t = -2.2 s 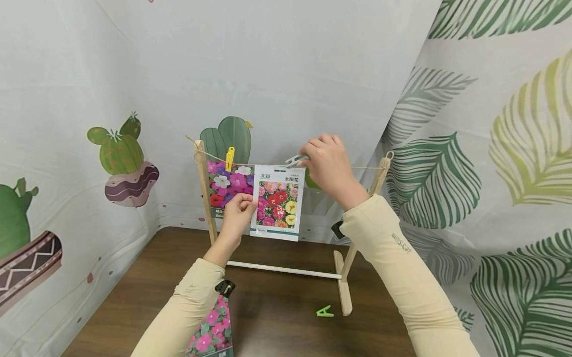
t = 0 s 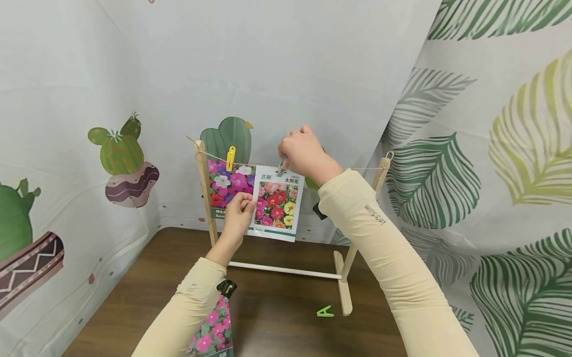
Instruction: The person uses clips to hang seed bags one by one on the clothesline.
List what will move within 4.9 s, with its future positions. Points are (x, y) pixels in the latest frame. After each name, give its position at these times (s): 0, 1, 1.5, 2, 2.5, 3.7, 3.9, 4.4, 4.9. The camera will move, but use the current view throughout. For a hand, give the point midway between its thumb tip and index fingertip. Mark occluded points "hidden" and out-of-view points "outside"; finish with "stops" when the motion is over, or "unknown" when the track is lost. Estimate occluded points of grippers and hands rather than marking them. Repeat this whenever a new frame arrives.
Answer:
left hand: (256, 201) (257, 201) (258, 201) (259, 199) (258, 199) (251, 201) (249, 202) (248, 204) (245, 209)
right hand: (283, 163) (282, 163) (282, 163) (281, 164) (280, 165) (279, 164) (280, 163) (294, 172) (309, 195)

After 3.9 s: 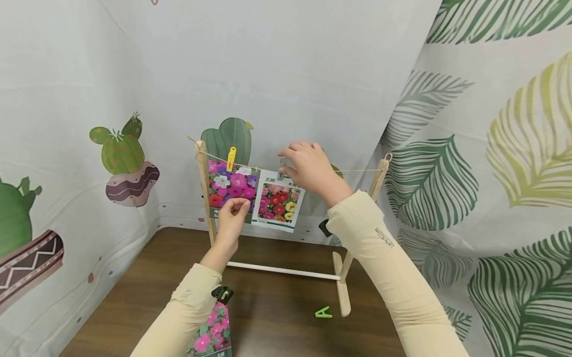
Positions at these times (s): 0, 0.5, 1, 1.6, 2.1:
left hand: (249, 202) (248, 204) (245, 209) (232, 230) (223, 248)
right hand: (280, 164) (294, 172) (308, 195) (334, 229) (342, 251)

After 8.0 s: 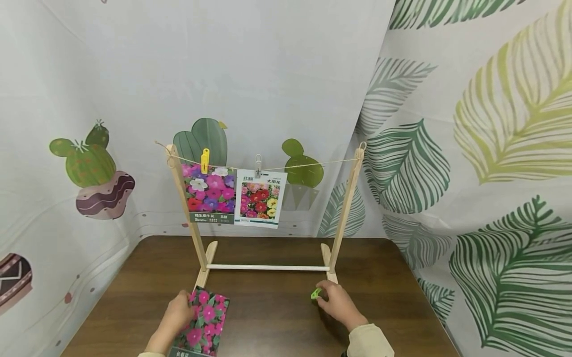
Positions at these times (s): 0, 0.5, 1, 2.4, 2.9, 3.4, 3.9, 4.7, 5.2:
green seed packet with pink flowers: (204, 324) (203, 323) (207, 319) (224, 298) (232, 285) (236, 274) (239, 267) (249, 253) (258, 244)
green clothespin: (316, 295) (316, 291) (316, 287) (316, 271) (316, 266) (318, 260) (317, 257) (316, 246) (319, 234)
left hand: (192, 306) (195, 301) (200, 294) (220, 271) (226, 259) (229, 249) (232, 241) (241, 229) (249, 221)
right hand: (318, 295) (318, 291) (319, 287) (317, 272) (317, 267) (319, 261) (318, 257) (317, 246) (321, 235)

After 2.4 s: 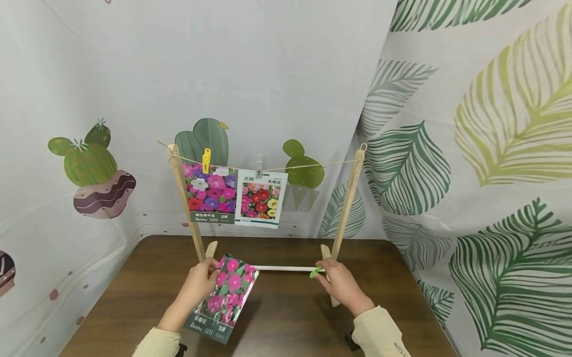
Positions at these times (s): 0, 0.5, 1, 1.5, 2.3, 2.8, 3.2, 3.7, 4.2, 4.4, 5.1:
green seed packet with pink flowers: (224, 297) (232, 284) (236, 274) (239, 266) (250, 253) (259, 244) (264, 239) (272, 234) (281, 226) (285, 223) (296, 216)
green clothespin: (316, 272) (316, 266) (318, 261) (317, 257) (316, 246) (320, 234) (322, 227) (326, 215) (330, 206) (330, 202) (330, 188)
left hand: (220, 271) (226, 258) (229, 248) (232, 241) (241, 229) (249, 221) (255, 217) (260, 212) (269, 206) (271, 204) (280, 198)
right hand: (317, 273) (317, 268) (319, 261) (318, 258) (317, 247) (321, 235) (324, 229) (328, 217) (332, 206) (332, 202) (333, 190)

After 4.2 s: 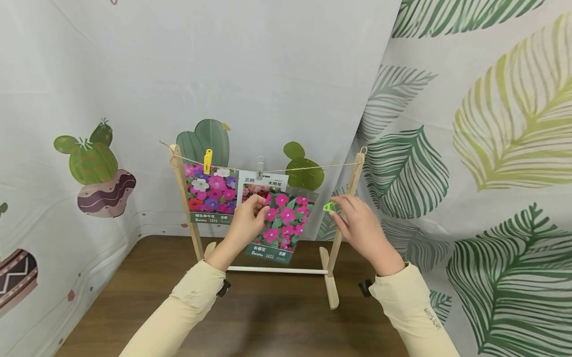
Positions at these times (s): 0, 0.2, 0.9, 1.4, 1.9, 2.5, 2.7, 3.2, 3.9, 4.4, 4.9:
green seed packet with pink flowers: (281, 227) (285, 224) (296, 217) (303, 210) (308, 207) (311, 204) stops
green clothespin: (330, 207) (330, 203) (330, 190) (330, 180) (327, 172) (326, 163) (326, 163) (325, 161) (322, 163) stops
left hand: (269, 207) (272, 205) (280, 199) (286, 195) (291, 191) (294, 188) stops
right hand: (332, 208) (332, 204) (333, 192) (333, 180) (330, 172) (330, 162) (330, 160) (331, 158) (325, 160) stops

